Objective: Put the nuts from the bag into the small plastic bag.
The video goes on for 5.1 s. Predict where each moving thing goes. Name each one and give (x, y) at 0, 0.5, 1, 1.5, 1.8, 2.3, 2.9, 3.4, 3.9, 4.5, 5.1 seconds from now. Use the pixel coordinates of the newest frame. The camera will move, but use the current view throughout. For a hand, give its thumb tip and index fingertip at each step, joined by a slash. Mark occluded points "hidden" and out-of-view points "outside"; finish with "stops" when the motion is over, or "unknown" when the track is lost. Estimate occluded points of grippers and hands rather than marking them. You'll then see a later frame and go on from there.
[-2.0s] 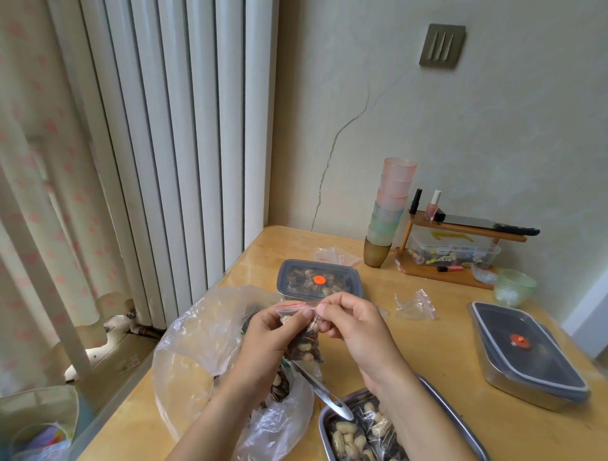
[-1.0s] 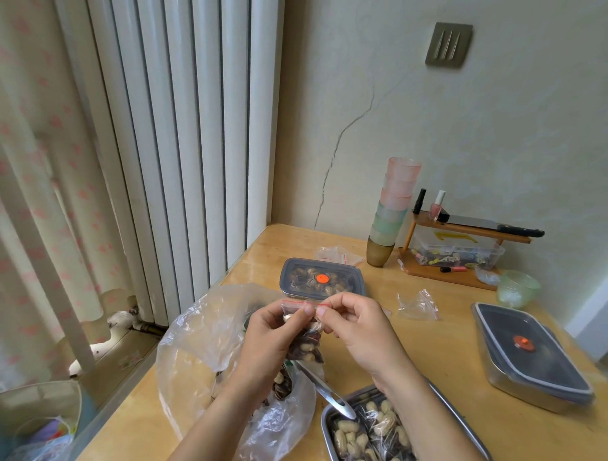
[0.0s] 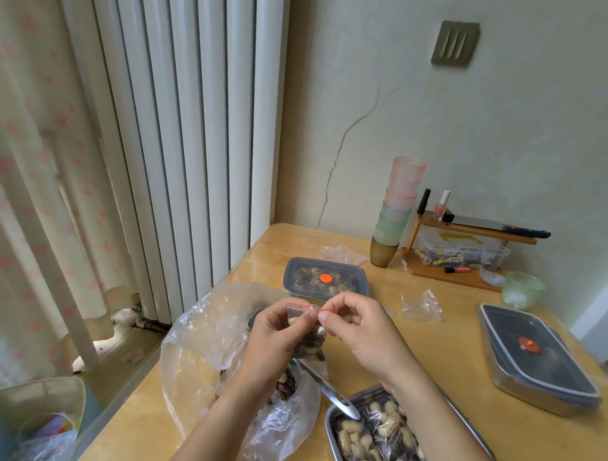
small zip bag of nuts: (309, 337) (320, 335) (322, 338) (321, 339) (324, 338) (317, 341) (326, 331) (321, 322) (318, 320) (320, 322) (324, 325)
left hand: (315, 311)/(319, 316) (312, 311)/(316, 314) (319, 319)/(321, 319) (315, 313)/(319, 322) (322, 316)/(327, 320) (314, 312)/(311, 326) (335, 334)/(312, 284) (329, 329)/(308, 282) (324, 330)/(314, 298) (331, 350)/(329, 314) (335, 351)/(327, 311)
right hand: (318, 313)/(320, 317) (328, 311)/(330, 317) (323, 317)/(325, 318) (325, 316)/(330, 321) (330, 313)/(330, 321) (333, 314)/(333, 321) (346, 305)/(346, 302) (341, 306)/(327, 303) (325, 316)/(320, 298) (325, 326)/(322, 302) (328, 330)/(328, 316)

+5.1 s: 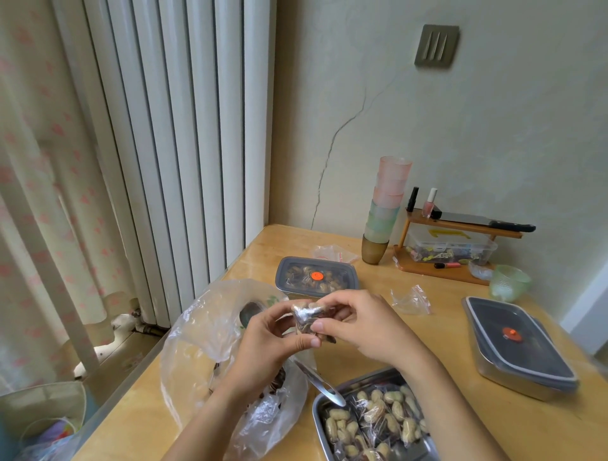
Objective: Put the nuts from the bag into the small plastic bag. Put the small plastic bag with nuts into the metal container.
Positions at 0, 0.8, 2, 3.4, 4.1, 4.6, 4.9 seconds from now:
small zip bag of nuts: (310, 318) (396, 423) (398, 457) (438, 454) hidden hidden hidden
metal container of bagged nuts: (388, 422) (398, 458) (391, 458) (414, 458) outside outside (421, 451)
grey lid with orange valve: (517, 337) (517, 337) (517, 337) (510, 332) (413, 420) (431, 435) (418, 421)
left hand: (321, 343)/(314, 306) (412, 454)/(370, 407) outside/(369, 438) (430, 455)/(433, 397) (339, 360)/(353, 360) (353, 383)/(362, 379) (357, 374)/(365, 363)
right hand: (314, 323)/(315, 311) (394, 422)/(415, 433) (414, 453)/(399, 445) (498, 360)/(502, 346) (446, 361)/(441, 386) (465, 374)/(461, 398) (467, 366)/(449, 374)

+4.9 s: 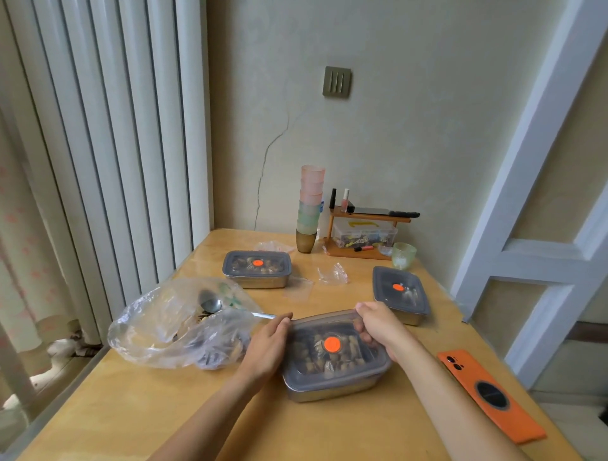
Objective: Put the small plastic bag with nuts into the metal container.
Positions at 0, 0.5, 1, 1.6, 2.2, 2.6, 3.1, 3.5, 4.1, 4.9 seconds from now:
metal container of bagged nuts: (334, 366) (334, 371) (331, 371) (332, 371) (331, 375) (333, 372) (327, 345) (329, 349) (280, 282) (259, 260)
grey lid with orange valve: (333, 347) (332, 352) (330, 355) (330, 355) (330, 358) (331, 355) (326, 335) (328, 339) (281, 268) (258, 248)
left hand: (286, 318)/(294, 313) (282, 329)/(297, 326) (310, 325)/(301, 328) (312, 318)/(304, 334) (318, 311)/(303, 321) (306, 324)/(285, 325) (289, 299)/(289, 315) (290, 301)/(298, 309) (250, 252)/(246, 264) (237, 250)/(234, 242)
right hand: (360, 303)/(350, 311) (344, 312)/(354, 314) (337, 315)/(346, 320) (341, 310)/(343, 331) (332, 305)/(335, 319) (345, 308)/(354, 330) (367, 290)/(355, 312) (363, 296)/(363, 317) (317, 264)/(310, 275) (302, 251)/(312, 251)

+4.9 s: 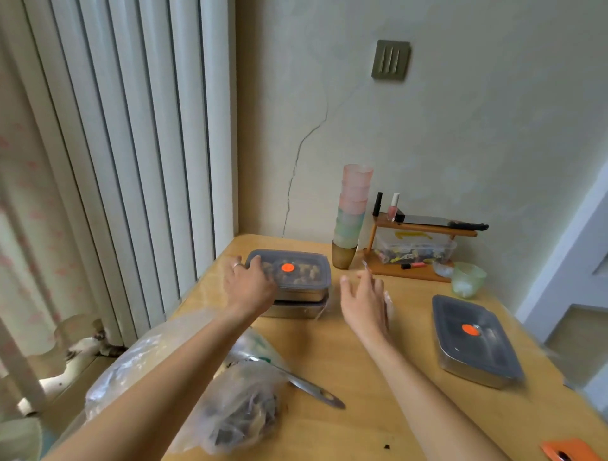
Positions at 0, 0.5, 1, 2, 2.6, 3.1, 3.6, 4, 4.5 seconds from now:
empty lidded metal container: (474, 340) (486, 350) (434, 451) outside stops
large clear plastic bag of nuts: (199, 382) (199, 382) (199, 382) (206, 393) (209, 405) (200, 419) stops
small clear zip bag: hidden hidden hidden hidden (332, 307) (247, 356) (239, 365) (249, 366) (246, 375)
left hand: (262, 273)/(259, 260) (342, 359)/(354, 354) (387, 415)/(370, 367) (268, 425)/(261, 442) (238, 362)/(261, 371) (230, 337)/(248, 357) (245, 364)/(245, 373) (230, 370)/(229, 379) (238, 360)/(249, 346)
right hand: (344, 277)/(355, 275) (444, 354)/(492, 326) outside/(408, 379) (325, 369)/(326, 386) (351, 300)/(336, 315) (270, 345)/(277, 369) (235, 366)/(239, 365) (265, 363)/(262, 355) (250, 375)/(250, 377)

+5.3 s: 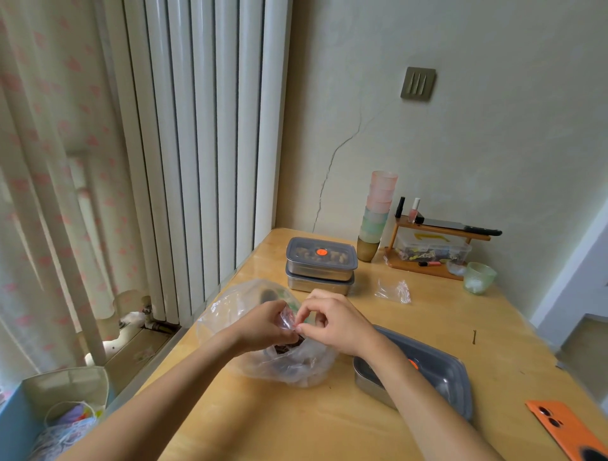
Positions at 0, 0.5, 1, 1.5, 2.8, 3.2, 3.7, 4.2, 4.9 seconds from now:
large clear plastic bag of nuts: (269, 335) (269, 335) (269, 335) (269, 335) (261, 331) (257, 331) (256, 331) (277, 322) (282, 318)
long metal spoon: hidden hidden hidden (320, 335) (298, 295) (318, 297) (319, 307) (325, 289) (335, 283)
small clear zip bag: (287, 319) (287, 317) (281, 320) (276, 317) (270, 306) hidden hidden hidden hidden
left hand: (300, 333)/(289, 323) (299, 332)/(288, 316) (293, 331)/(281, 318) (264, 325)/(264, 313) (256, 311)/(260, 311) (245, 318)/(249, 319) (246, 317)/(249, 313) (264, 313)/(266, 303) (269, 307)/(266, 304)
right hand: (297, 327)/(298, 327) (287, 322)/(281, 310) (313, 326)/(283, 319) (344, 341)/(342, 331) (290, 288)/(288, 299) (326, 279)/(318, 305) (317, 299)/(308, 314) (339, 268)/(331, 286) (331, 284)/(332, 290)

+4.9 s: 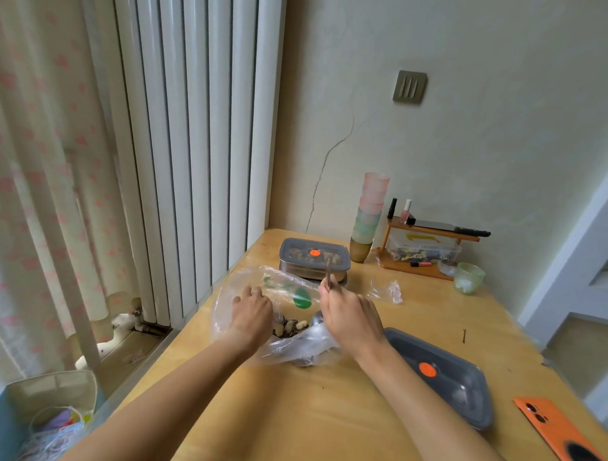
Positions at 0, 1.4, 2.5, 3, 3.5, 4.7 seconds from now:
large clear plastic bag of nuts: (275, 318) (289, 317) (257, 326) (270, 315) stops
long metal spoon: (328, 283) (330, 306) (332, 321) (339, 302) (338, 296) (336, 284)
left hand: (262, 307)/(260, 305) (292, 271)/(291, 283) (229, 303)/(232, 308) (276, 325)/(280, 314) (283, 330)/(273, 307) (293, 329)/(281, 318)
right hand: (325, 285)/(325, 291) (335, 292)/(329, 313) (344, 309)/(331, 322) (353, 287)/(342, 300) (358, 281)/(344, 294) (350, 264)/(338, 281)

